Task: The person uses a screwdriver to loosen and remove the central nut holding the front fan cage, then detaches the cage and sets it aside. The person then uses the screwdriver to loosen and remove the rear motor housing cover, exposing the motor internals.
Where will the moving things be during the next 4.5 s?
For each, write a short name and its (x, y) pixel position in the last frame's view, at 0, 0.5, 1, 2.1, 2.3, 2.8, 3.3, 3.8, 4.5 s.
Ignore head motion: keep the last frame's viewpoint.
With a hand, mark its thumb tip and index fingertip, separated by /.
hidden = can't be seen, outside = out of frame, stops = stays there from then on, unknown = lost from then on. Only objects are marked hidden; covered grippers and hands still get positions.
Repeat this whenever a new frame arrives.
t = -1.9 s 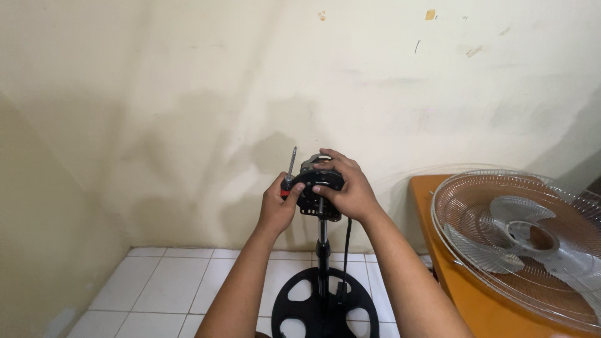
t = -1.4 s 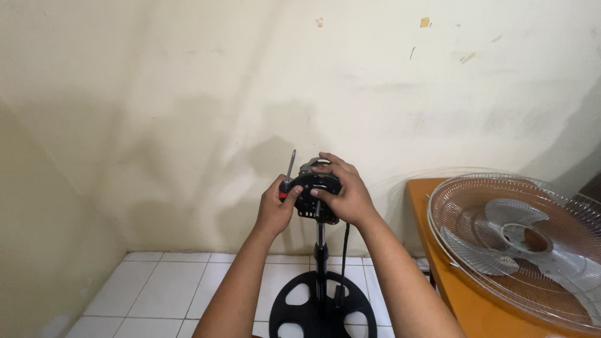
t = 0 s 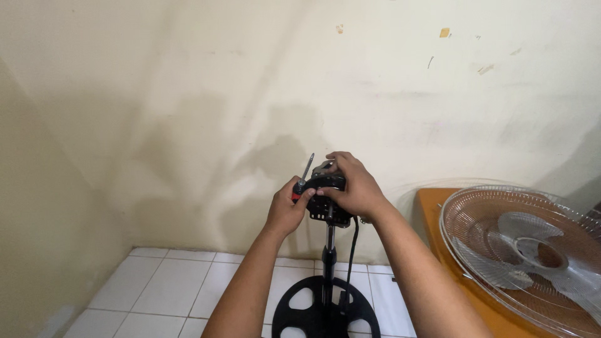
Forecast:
red and black screwdriver: (300, 186) (298, 184) (291, 214) (300, 218) stops
left hand: (314, 189)/(305, 192) (312, 188)/(305, 189) (293, 223)/(288, 209) (299, 234)/(303, 207) (296, 239)/(286, 218) (298, 231)/(293, 213) (300, 233)/(294, 225) (302, 229)/(293, 227) (292, 238)/(287, 228)
right hand: (320, 192)/(327, 164) (322, 197)/(316, 170) stops

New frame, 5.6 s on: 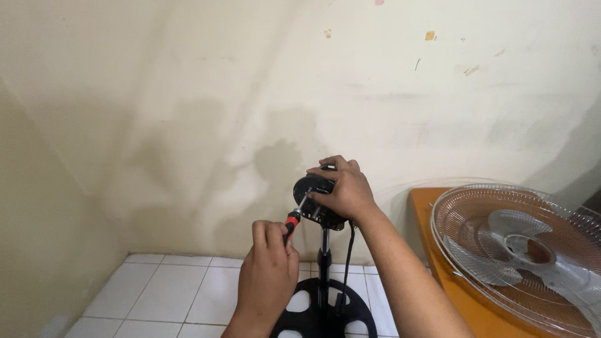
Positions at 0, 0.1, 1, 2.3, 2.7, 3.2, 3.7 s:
right hand: (313, 199)/(311, 173) (313, 198)/(310, 173) (314, 197)/(310, 173) (313, 198)/(309, 176) (313, 198)/(309, 177) (320, 197)/(308, 175) (319, 197)/(302, 186)

